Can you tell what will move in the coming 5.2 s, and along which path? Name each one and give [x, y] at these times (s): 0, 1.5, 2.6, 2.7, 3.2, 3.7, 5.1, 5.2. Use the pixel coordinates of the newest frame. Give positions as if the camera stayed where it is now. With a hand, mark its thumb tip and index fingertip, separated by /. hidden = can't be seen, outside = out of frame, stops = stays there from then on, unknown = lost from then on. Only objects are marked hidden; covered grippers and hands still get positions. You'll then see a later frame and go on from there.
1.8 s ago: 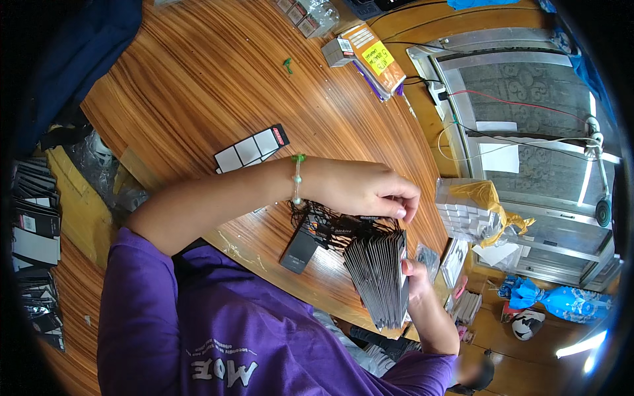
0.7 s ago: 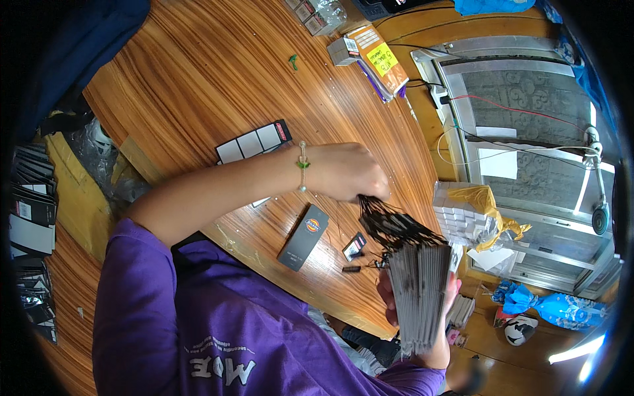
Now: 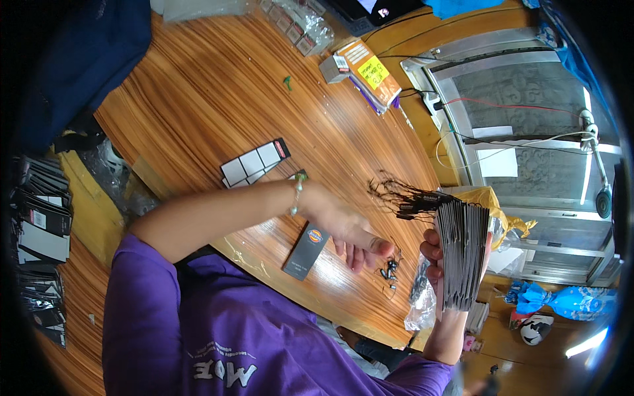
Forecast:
bundle of black hang tags with strings: [461, 247] [336, 127] [324, 108] [322, 106] [319, 108] [341, 112] [348, 111] [348, 111]
left hand: [382, 255]/[364, 272] [407, 60]/[407, 66] [393, 74]/[392, 78] [389, 75]/[387, 77] [382, 72]/[378, 67] [345, 108]/[352, 101] [272, 295]/[281, 293] [271, 296]/[282, 293]
right hand: [495, 234]/[442, 219] [344, 116]/[349, 107] [332, 100]/[349, 99] [332, 99]/[347, 99] [334, 101]/[351, 101] [334, 99]/[351, 99] [485, 270]/[459, 264] [483, 395]/outside

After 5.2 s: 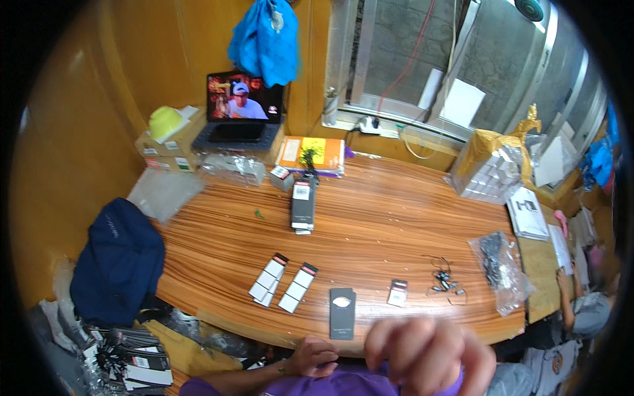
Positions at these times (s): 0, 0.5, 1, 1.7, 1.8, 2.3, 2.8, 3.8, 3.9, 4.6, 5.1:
white three-panel label tag: [298, 287] [298, 287] [298, 287] [298, 287] [298, 287] [298, 287] [298, 287] [281, 286] [284, 290] [282, 281] [335, 298]
small pile of white three-panel label tags: [268, 279] [268, 279] [268, 279] [268, 279] [268, 279] [268, 279] [273, 272] [274, 304] [275, 307] [280, 282] [335, 299]
left hand: [335, 363]/[335, 356] [333, 357]/[334, 351] [337, 353]/[341, 347] [340, 352]/[347, 348] [337, 352]/[344, 348] [333, 354]/[342, 351] [291, 283]/[282, 267] [275, 291]/[267, 272] [278, 295]/[272, 276] [258, 285]/[260, 259] [310, 303]/[306, 275]
right hand: [451, 395]/outside outside unknown

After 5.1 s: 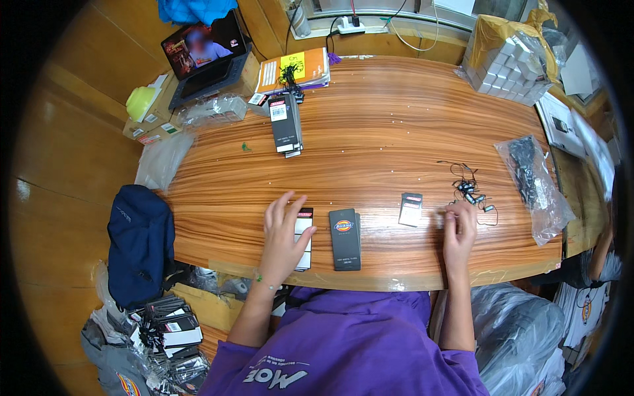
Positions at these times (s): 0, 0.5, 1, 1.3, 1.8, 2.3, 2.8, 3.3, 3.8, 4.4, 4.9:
black Dickies logo tag: [345, 240] [345, 239] [338, 230] [342, 242] [348, 244] [349, 246] [361, 255] [385, 250] [387, 265] [366, 228] [367, 232]
small barcode tag: [410, 210] [409, 210] [410, 213] [384, 235] [344, 230] [345, 233] [362, 247] [386, 246] [389, 260] [366, 222] [368, 225]
black string with plastic seal: [488, 209] [488, 209] [488, 209] [488, 209] [488, 211] [488, 206] [485, 215] [397, 226] [393, 237] [388, 238] [382, 252]
left hand: [315, 230]/[305, 199] [345, 246]/[337, 210] [333, 225]/[324, 200] [337, 231]/[335, 222] [336, 233]/[336, 218] [338, 237]/[335, 217] [353, 247]/[354, 233] [376, 247]/[384, 237] [383, 258]/[389, 248] [357, 226]/[357, 204] [361, 228]/[362, 209]
right hand: [450, 213]/[449, 210] [411, 218]/[417, 199] [411, 212]/[414, 202] [386, 233]/[389, 220] [493, 211]/[494, 207] [487, 206]/[489, 204] [495, 207]/[495, 206] [401, 222]/[400, 220] [430, 201]/[424, 202] [382, 229]/[382, 229] [382, 226]/[386, 230]

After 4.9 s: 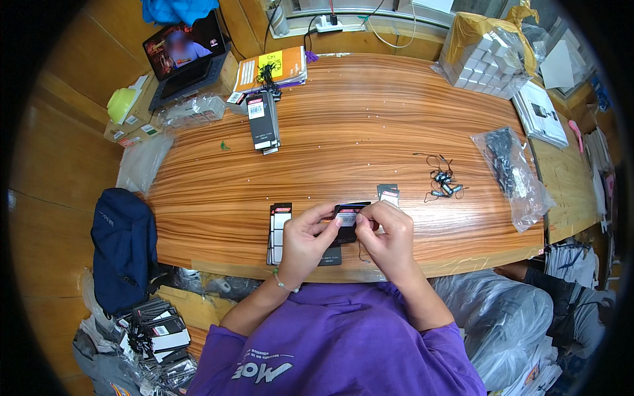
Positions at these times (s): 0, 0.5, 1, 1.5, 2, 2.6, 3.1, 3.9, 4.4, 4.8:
black Dickies logo tag: [346, 224] [349, 223] [346, 222] [343, 224] [351, 221] [367, 240] [371, 226] [365, 226] [372, 225] [362, 224]
white three-panel label tag: [278, 232] [278, 232] [278, 232] [278, 232] [278, 232] [278, 232] [280, 233] [326, 236] [334, 219] [347, 207]
black string with plastic seal: [361, 243] [357, 247] [363, 248] [362, 249] [358, 240] [373, 237] [365, 235] [350, 249] stops
left hand: [339, 220]/[339, 202] [343, 224]/[345, 206] [342, 223]/[346, 205] [341, 226]/[345, 210] [340, 231]/[348, 212] [348, 246]/[362, 236] [281, 226]/[276, 197] [331, 226]/[327, 217] [341, 222]/[338, 213] [343, 225]/[345, 213]
right hand: [360, 218]/[364, 221] [363, 218]/[367, 220] [363, 219]/[369, 220] [361, 223]/[367, 224] [361, 213]/[370, 209] [388, 201]/[386, 203] [388, 212]/[391, 197] [349, 219]/[353, 212] [355, 216]/[359, 207] [358, 211]/[356, 200]

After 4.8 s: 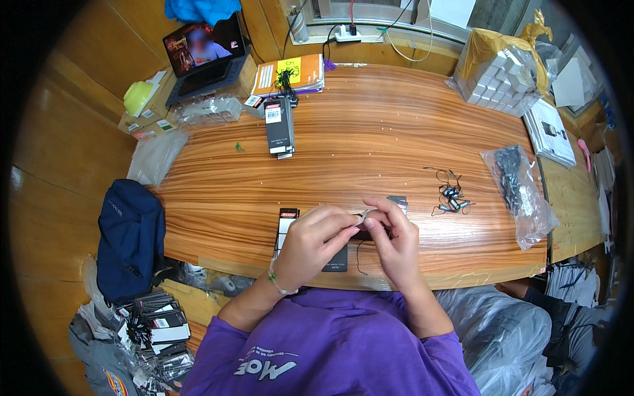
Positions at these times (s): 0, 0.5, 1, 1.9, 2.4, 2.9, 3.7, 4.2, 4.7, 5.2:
black Dickies logo tag: [371, 234] [378, 250] [391, 234] [367, 243] [357, 265] [315, 279] [277, 214] [258, 203] [240, 211] hidden
small barcode tag: hidden hidden hidden hidden hidden hidden hidden [258, 197] [234, 196] hidden
white three-panel label tag: [359, 216] [329, 204] [346, 211] [338, 233] [288, 265] [286, 242] [285, 209] [269, 202] [253, 196] [246, 215]
black string with plastic seal: [359, 252] [356, 257] [360, 249] [376, 219] [343, 244] [292, 239] [277, 163] [268, 198] [243, 195] [231, 191]
left hand: [353, 233]/[355, 222] [358, 241]/[366, 233] [359, 233]/[363, 224] [344, 228]/[341, 227] [339, 237]/[332, 231] [334, 265]/[328, 200] [292, 197]/[300, 176] [255, 194]/[251, 178] [259, 201]/[243, 186] [239, 195]/[232, 185]
right hand: [368, 220]/[366, 209] [372, 217]/[369, 220] [375, 229]/[380, 211] [436, 202]/[429, 201] [388, 224]/[375, 220] [317, 218]/[306, 216] [304, 115]/[296, 120] [276, 146]/[281, 149] [286, 134]/[285, 134] [257, 190]/[253, 181]

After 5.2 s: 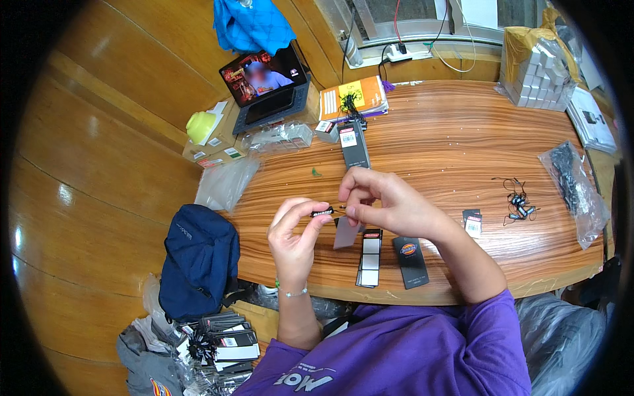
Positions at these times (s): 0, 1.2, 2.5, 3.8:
black Dickies logo tag: hidden [348, 248] [360, 215] [385, 260]
white three-panel label tag: [346, 234] [348, 248] [360, 216] hidden
black string with plastic seal: [323, 212] [334, 229] [348, 161] [411, 198]
left hand: [330, 217]/[323, 207] [332, 228]/[333, 221] [363, 219]/[339, 206] [387, 232]/[388, 219]
right hand: [351, 210]/[346, 201] [338, 235]/[339, 218] [347, 174]/[336, 185] [441, 111]/[429, 123]

